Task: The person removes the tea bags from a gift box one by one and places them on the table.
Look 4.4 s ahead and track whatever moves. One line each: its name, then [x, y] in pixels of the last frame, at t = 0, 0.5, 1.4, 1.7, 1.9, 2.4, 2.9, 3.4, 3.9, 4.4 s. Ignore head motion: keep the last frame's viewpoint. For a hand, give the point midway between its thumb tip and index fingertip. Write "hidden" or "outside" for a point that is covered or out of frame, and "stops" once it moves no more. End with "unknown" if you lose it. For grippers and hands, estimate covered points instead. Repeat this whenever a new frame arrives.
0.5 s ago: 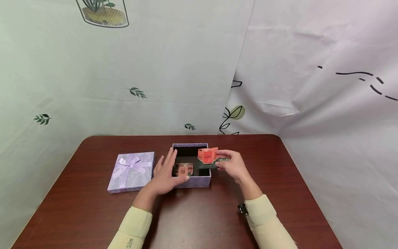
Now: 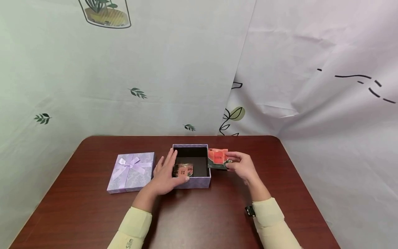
bright red tea bag: [218, 158] [227, 160] [240, 161] [242, 161] stops
right hand: [223, 160] [233, 162] [247, 163] [249, 162] [251, 163] [251, 164] [252, 163] stops

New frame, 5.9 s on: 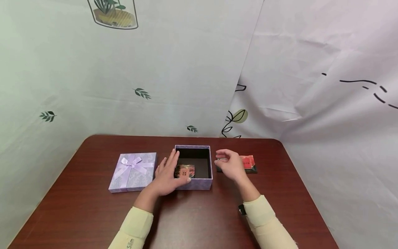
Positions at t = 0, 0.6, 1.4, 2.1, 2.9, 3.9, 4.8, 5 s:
right hand: [213, 159] [203, 160] [187, 169] [185, 169] [181, 168] [180, 171] [184, 164] [186, 163]

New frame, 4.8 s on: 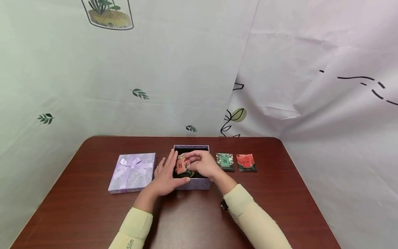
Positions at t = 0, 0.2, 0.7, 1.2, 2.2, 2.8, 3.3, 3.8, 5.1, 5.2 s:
brown and salmon tea bag: [182, 166] [183, 166] [190, 164] [202, 163] [224, 162] [243, 162] [256, 164] [262, 165] stops
right hand: [182, 164] [184, 163] [192, 161] [205, 161] [228, 161] [248, 160] [262, 161] [268, 161] stops

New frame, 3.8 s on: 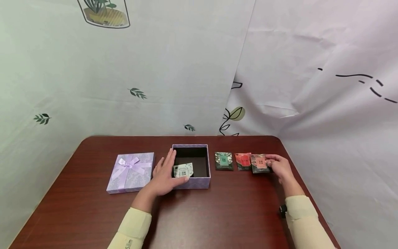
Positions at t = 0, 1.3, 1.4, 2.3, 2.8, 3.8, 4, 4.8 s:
right hand: [266, 160] [267, 163] [267, 162] [268, 160] [258, 153] [217, 152] [208, 155] [189, 165]

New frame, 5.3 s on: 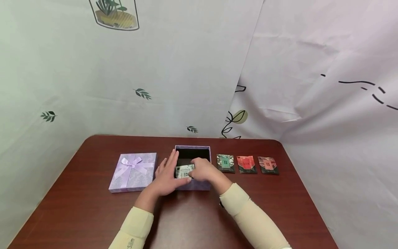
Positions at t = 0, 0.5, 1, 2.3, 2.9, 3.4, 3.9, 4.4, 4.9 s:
white tea bag: [185, 172] [185, 172] [184, 172] [183, 169] [185, 166] [192, 165] [195, 166] [200, 166] [207, 166]
right hand: [186, 169] [185, 172] [184, 172] [180, 171] [185, 167] [192, 167] [196, 167] [202, 168] [210, 169]

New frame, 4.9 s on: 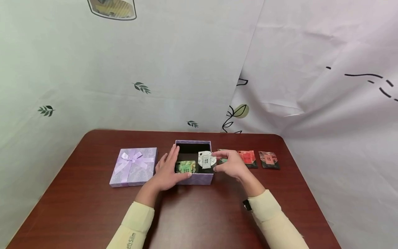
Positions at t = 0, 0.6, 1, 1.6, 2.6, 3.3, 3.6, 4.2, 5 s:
white tea bag: [207, 161] [216, 162] [222, 166] [224, 173] [226, 180] [225, 180] [222, 183] stops
right hand: [210, 164] [220, 167] [225, 170] [229, 176] [230, 184] [230, 182] [226, 175] [217, 169] [207, 167]

